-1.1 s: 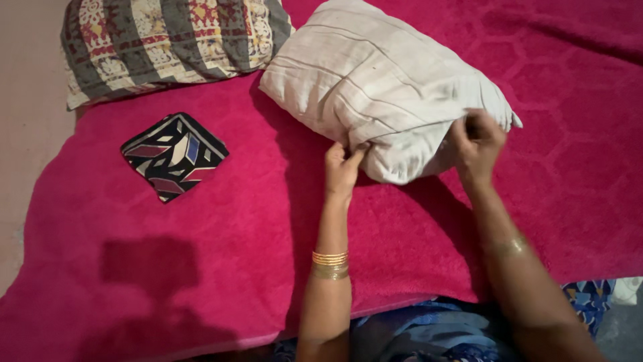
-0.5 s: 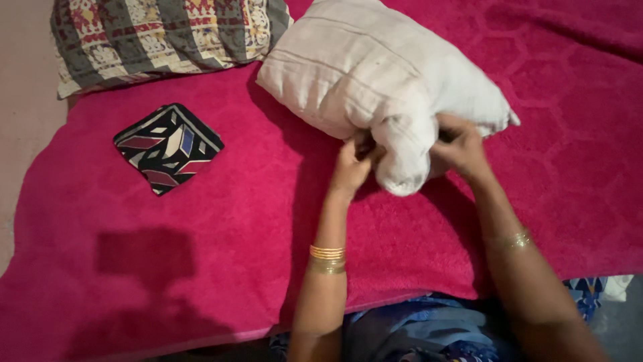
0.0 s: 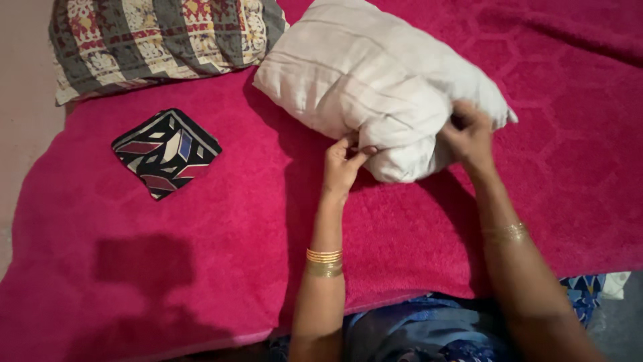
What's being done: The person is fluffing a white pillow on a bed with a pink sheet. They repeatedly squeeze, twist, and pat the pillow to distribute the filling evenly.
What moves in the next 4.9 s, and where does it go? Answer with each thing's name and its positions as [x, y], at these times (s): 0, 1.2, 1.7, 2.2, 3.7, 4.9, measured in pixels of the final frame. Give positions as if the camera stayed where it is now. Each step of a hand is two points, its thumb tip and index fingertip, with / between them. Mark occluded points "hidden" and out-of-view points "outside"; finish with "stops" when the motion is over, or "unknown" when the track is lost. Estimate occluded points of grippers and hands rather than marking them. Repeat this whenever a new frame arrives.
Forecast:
left hand: [372, 150]/[370, 139] [380, 172]/[380, 162] [384, 164]/[385, 153] [372, 168]/[369, 153] [370, 149]/[368, 139] [374, 161]/[376, 159]
right hand: [434, 120]/[435, 108] [433, 125]/[445, 115] [407, 161]/[401, 143] [429, 125]/[439, 113] [419, 140]/[423, 119] [402, 152]/[407, 135]

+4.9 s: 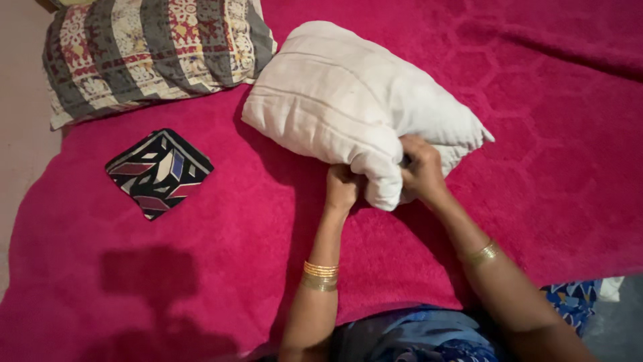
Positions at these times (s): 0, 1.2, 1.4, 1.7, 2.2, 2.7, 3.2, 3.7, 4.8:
white pillow: [360, 106] [363, 101] [367, 102] [364, 102] [371, 104] [337, 128] [337, 135] [337, 119] [334, 112]
left hand: [363, 169]/[366, 167] [368, 170]/[371, 153] [365, 169]/[363, 157] [370, 168]/[371, 160] [366, 176]/[368, 163] [300, 168]/[310, 147] [305, 228]/[310, 209] [329, 184]/[333, 172] [337, 165]/[331, 159]
right hand: [389, 160]/[393, 143] [407, 137]/[412, 124] [422, 137]/[425, 122] [393, 153]/[395, 138] [472, 116]/[483, 112] [372, 198]/[369, 178] [367, 220]/[360, 202] [372, 184]/[367, 169] [377, 151]/[373, 140]

